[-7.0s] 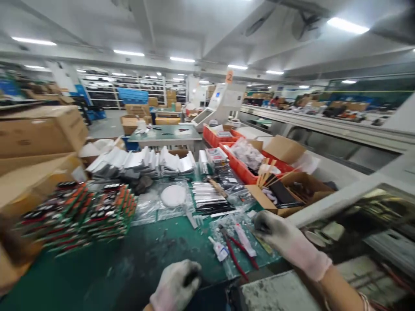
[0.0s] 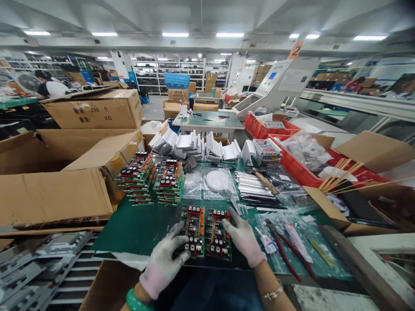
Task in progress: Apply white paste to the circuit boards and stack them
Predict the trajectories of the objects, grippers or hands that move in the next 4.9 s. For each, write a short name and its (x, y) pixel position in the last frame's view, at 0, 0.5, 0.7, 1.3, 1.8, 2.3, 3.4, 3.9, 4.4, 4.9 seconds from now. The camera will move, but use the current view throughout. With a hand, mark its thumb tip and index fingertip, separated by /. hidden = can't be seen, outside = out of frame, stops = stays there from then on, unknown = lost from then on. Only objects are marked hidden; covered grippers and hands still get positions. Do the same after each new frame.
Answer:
green circuit board with orange strip: (193, 230) (156, 232) (165, 232) (166, 230) (169, 232) (167, 235) (186, 254) (185, 253) (149, 232) (150, 228)
thin metal hand tool: (321, 251) (321, 251) (321, 251) (321, 251) (319, 250) (240, 231) (210, 231) (207, 230) (235, 229) (224, 235)
left hand: (182, 252)/(187, 241) (148, 249)/(149, 243) (155, 249)/(158, 243) (158, 251)/(158, 242) (159, 252)/(160, 243) (157, 253)/(160, 248) (177, 281)/(178, 271) (175, 277)/(177, 271) (143, 250)/(143, 244) (186, 252)/(189, 247)
right hand: (225, 219)/(225, 208) (200, 254)/(198, 237) (187, 261)/(182, 242) (298, 214)/(291, 214) (317, 244)/(322, 256) (248, 238)/(246, 233) (215, 234)/(210, 232) (211, 234)/(206, 233) (237, 234)/(234, 229) (226, 235)/(221, 231)

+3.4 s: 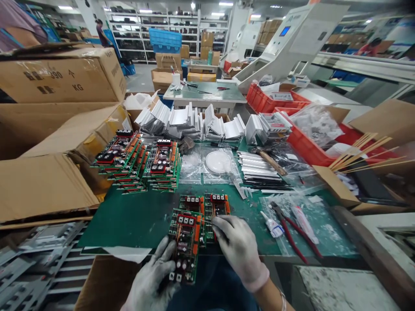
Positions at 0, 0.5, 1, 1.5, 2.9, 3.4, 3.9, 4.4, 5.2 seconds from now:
green circuit board with orange strip: (185, 246) (184, 246) (142, 224) (141, 219) stops
green circuit board with orange strip: (191, 212) (191, 212) (191, 212) (192, 222) (188, 240) (188, 241) (187, 240) (187, 240) (178, 220)
thin metal hand tool: (213, 224) (210, 223) (242, 219) (229, 226) (206, 218) (211, 218) (209, 217) (212, 219) (253, 226)
left hand: (177, 277)/(178, 266) (174, 274)/(176, 267) (136, 246)/(136, 237) (185, 243)/(189, 237) (180, 263)/(182, 257) (180, 264)/(182, 258) (180, 263)/(181, 259) (179, 262)/(182, 257) (215, 236)/(222, 229)
right hand: (217, 224)/(212, 222) (214, 224)/(208, 224) (243, 223)/(238, 217) (230, 224)/(225, 220) (207, 218)/(204, 218) (213, 215)/(208, 216) (210, 215)/(205, 217) (214, 216)/(208, 216) (257, 230)/(250, 224)

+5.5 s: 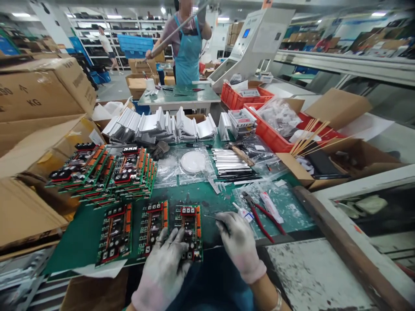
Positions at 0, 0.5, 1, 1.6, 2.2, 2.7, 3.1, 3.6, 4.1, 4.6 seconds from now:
green circuit board with orange strip: (154, 227) (154, 227) (154, 227) (154, 227) (154, 227) (157, 233) (155, 278) (158, 282) (158, 288) (158, 293)
thin metal hand tool: (221, 222) (210, 217) (210, 216) (210, 229) (216, 229) (209, 230) (186, 242) (181, 250) (180, 256) (177, 257)
left hand: (182, 255)/(189, 248) (182, 255)/(186, 249) (182, 255)/(187, 245) (184, 255)/(188, 244) (191, 257)/(190, 244) (150, 212)/(152, 207) (146, 251)/(154, 237) (145, 261)/(156, 249) (142, 267)/(154, 253) (142, 269)/(154, 257)
right hand: (220, 220)/(215, 219) (213, 215)/(206, 215) (212, 216)/(207, 215) (214, 229)/(206, 227) (217, 231)/(214, 228) (212, 233)/(211, 229) (198, 243)/(193, 240) (191, 251)/(186, 247) (194, 256)/(188, 254) (190, 259)/(182, 256)

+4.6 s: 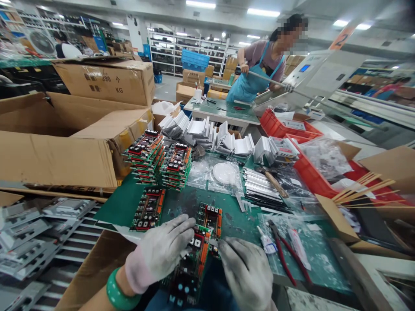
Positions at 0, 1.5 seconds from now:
green circuit board with orange strip: (191, 266) (193, 231)
left hand: (183, 240)/(195, 235) (180, 222)/(190, 213)
right hand: (228, 249)/(218, 245) (232, 244)/(227, 238)

